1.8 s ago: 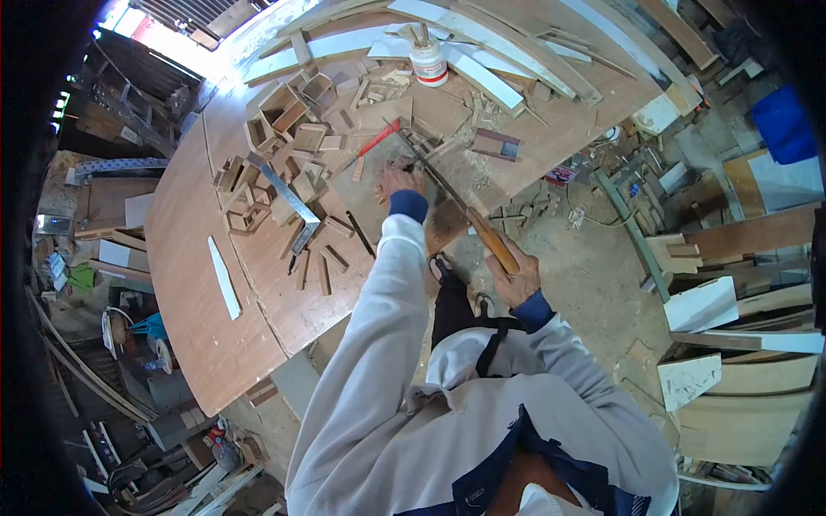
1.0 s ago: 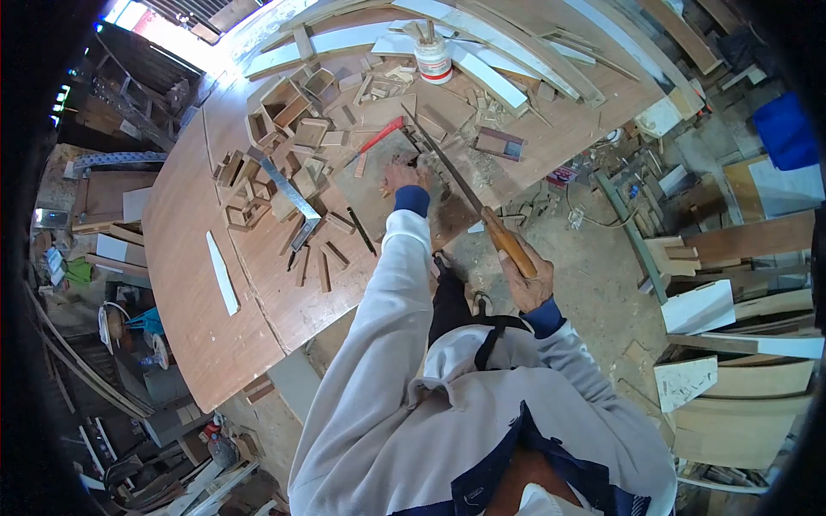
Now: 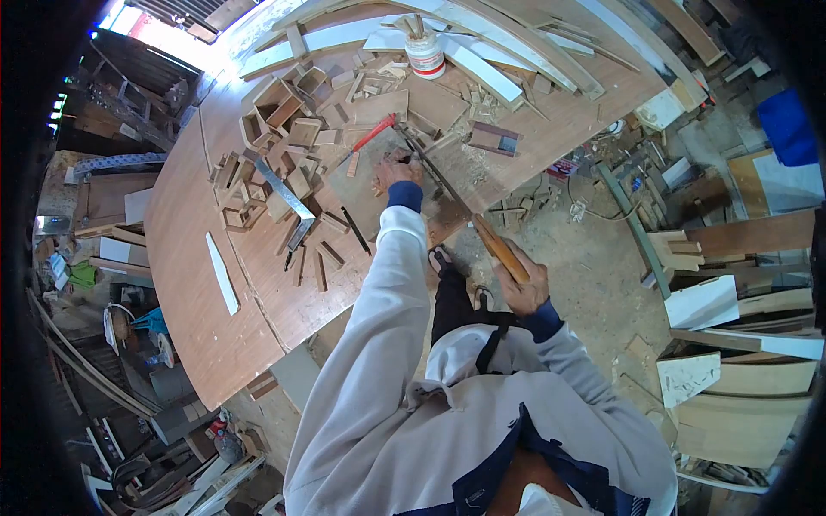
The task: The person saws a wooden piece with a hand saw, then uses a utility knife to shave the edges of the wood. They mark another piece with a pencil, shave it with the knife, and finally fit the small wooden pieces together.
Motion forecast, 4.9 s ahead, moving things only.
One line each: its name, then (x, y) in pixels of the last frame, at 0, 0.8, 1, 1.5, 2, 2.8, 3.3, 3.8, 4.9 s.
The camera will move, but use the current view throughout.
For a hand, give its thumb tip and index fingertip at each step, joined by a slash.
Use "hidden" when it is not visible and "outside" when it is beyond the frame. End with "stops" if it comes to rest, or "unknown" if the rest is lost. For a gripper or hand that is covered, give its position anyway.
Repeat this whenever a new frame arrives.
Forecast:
hand saw with wooden handle: (469, 212) (466, 212) (465, 213) (461, 204) (463, 216) (456, 207) (478, 235) (480, 240) (478, 230)
left hand: (415, 161)/(407, 156) (417, 158)/(409, 156) (415, 164)/(409, 157) (413, 159)/(407, 154) (417, 161)/(407, 151) (419, 166)/(408, 156) (410, 176)/(410, 156) stops
right hand: (496, 263)/(504, 243) (494, 262)/(499, 242) (494, 264)/(500, 240) (488, 254)/(491, 235) (492, 266)/(495, 242) (483, 257)/(492, 232) (513, 297)/(515, 272) (515, 301)/(517, 275) (513, 294)/(516, 266)

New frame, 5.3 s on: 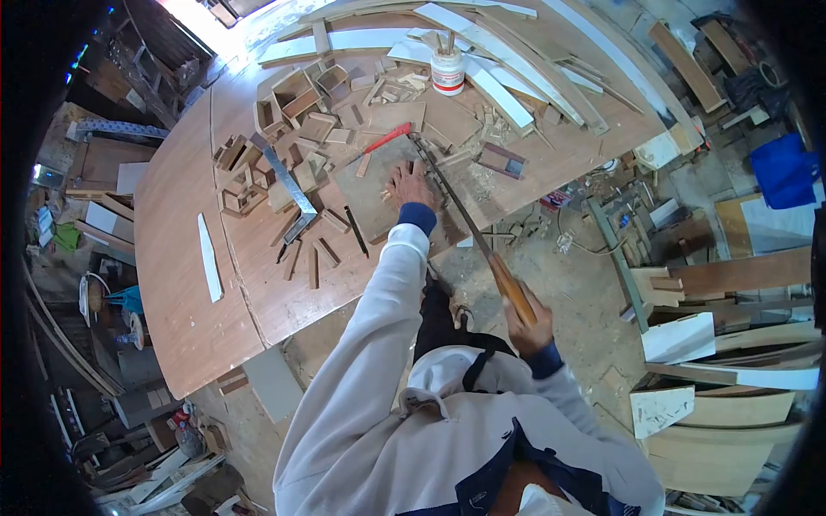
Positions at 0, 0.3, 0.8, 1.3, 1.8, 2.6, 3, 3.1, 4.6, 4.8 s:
hand saw with wooden handle: (481, 243) (473, 226) (472, 230) (472, 227) (473, 233) (471, 227) (468, 223) (474, 237) (470, 230) (481, 250)
right hand: (509, 305)/(514, 280) (499, 287)/(503, 262) (501, 293)/(507, 263) (497, 290)/(502, 263) (501, 296)/(507, 269) (496, 283)/(501, 258) (492, 286)/(500, 261) (500, 300)/(508, 274) (498, 287)/(501, 264) (507, 316)/(512, 291)

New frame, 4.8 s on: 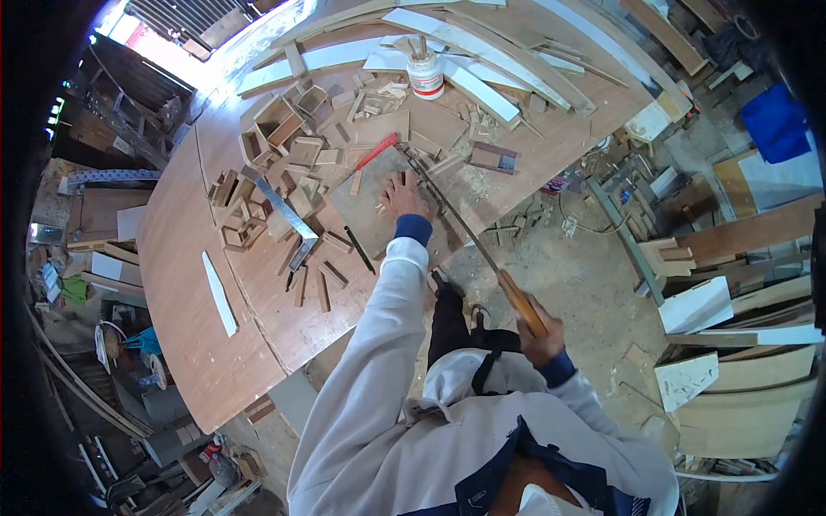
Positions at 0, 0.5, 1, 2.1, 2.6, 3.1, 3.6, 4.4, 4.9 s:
hand saw with wooden handle: (484, 253) (483, 253) (473, 238) (486, 259) (484, 251) (470, 238) stops
right hand: (519, 315)/(521, 290) (517, 316)/(521, 290) (506, 298)/(509, 270) (513, 314)/(520, 285) (514, 312)/(520, 287) (504, 296)/(508, 272) (503, 296)/(507, 270) (505, 296)/(508, 269) (501, 294)/(504, 264)

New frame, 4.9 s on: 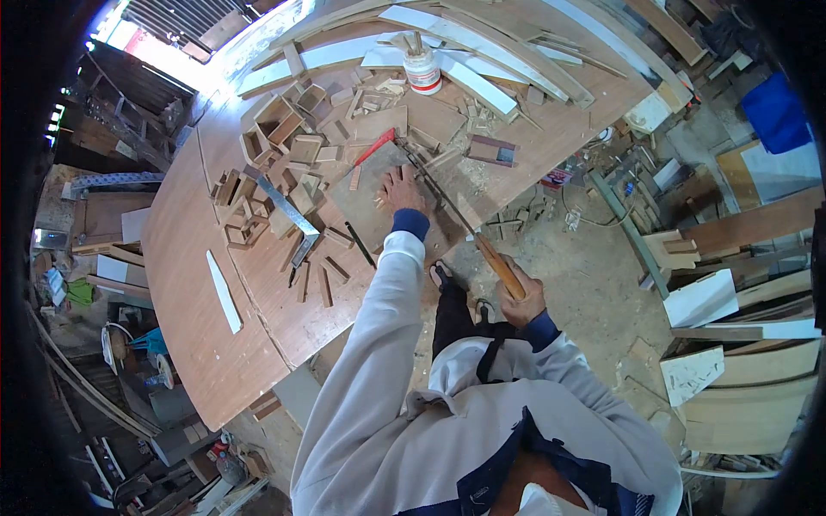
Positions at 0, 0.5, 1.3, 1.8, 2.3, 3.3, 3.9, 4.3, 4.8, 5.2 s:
hand saw with wooden handle: (469, 228) (471, 228) (472, 229) (471, 226) (474, 230) (487, 244) (485, 240) (489, 247) (476, 236) (484, 242)
right hand: (500, 286)/(503, 256) (503, 282)/(505, 253) (504, 283)/(506, 257) (505, 284)/(506, 260) (511, 286)/(512, 260) (523, 308)/(528, 281) (523, 304)/(522, 279) (527, 312)/(530, 286) (513, 290)/(513, 266) (521, 301)/(525, 276)

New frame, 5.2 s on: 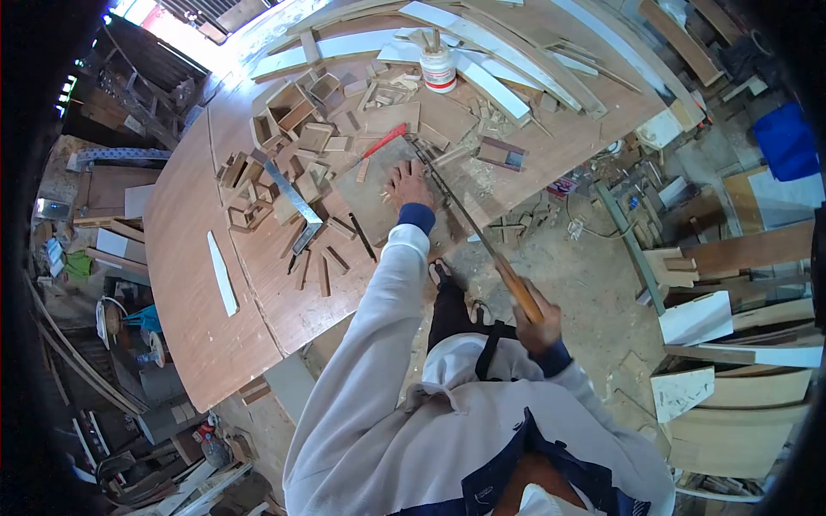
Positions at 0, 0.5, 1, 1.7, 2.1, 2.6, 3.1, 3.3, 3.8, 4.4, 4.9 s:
hand saw with wooden handle: (487, 244) (480, 234) (478, 235) (496, 237) (513, 229) (516, 199) (493, 174) (482, 163) (485, 163) (475, 153) (474, 153)
bundle of long thin wooden strips: (387, 195) (389, 195) (387, 195) (387, 194) (379, 194) (392, 178) stops
bunch of short wooden strips: hidden hidden hidden (450, 162) (450, 162) (451, 154) (411, 159) (404, 162) (392, 172) (404, 213) (404, 221)
left hand: (421, 188)/(419, 168) (421, 187)/(417, 167) (421, 188)/(419, 167) (421, 190)/(417, 168) (411, 179)/(402, 159) (446, 165)/(446, 148) (412, 163)/(413, 155) (407, 167)/(398, 158) (398, 171)/(385, 167) (410, 212)/(390, 210) (407, 220)/(410, 220)
right hand: (519, 305)/(525, 281) (508, 293)/(515, 268) (508, 295)/(512, 269) (523, 305)/(531, 281) (532, 292)/(542, 268) (539, 250)/(550, 229) (528, 208)/(526, 213) (518, 192)/(518, 195) (523, 183)/(536, 188) (508, 181)/(524, 172) (427, 213)/(421, 206)

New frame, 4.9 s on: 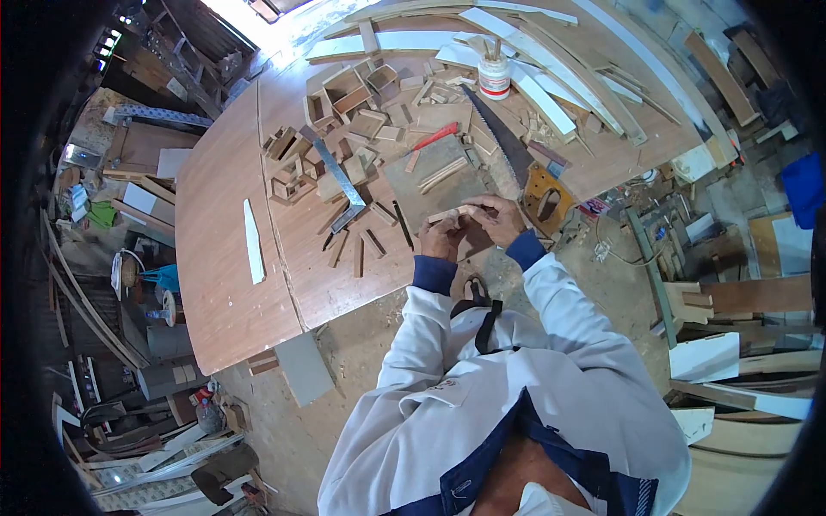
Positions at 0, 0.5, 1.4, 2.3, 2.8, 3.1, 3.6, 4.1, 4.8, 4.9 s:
red utility knife: (431, 138) (431, 138) (431, 138) (431, 138) (431, 138) (424, 134) (463, 120) (500, 183) (487, 213) (487, 215)
bunch of short wooden strips: (450, 214) (440, 201) (365, 234) (426, 196) (438, 195) (436, 198) (440, 191) (451, 193) (458, 192) (458, 193)
left hand: (452, 214)/(455, 214) (440, 210)/(432, 201) (370, 237)/(361, 235) (431, 208)/(418, 192) (442, 206)/(432, 196) (441, 209)/(429, 197) (440, 202)/(433, 194) (453, 200)/(446, 189) (458, 198)/(454, 190) (459, 198)/(454, 193)
right hand: (472, 210)/(467, 202) (449, 194)/(453, 197) (434, 182)/(435, 180) (489, 137)/(492, 132) (462, 133)/(450, 129) (455, 129)/(447, 121) (495, 127)/(492, 142) (505, 208)/(498, 204) (489, 220)/(495, 223) (486, 220)/(495, 226)

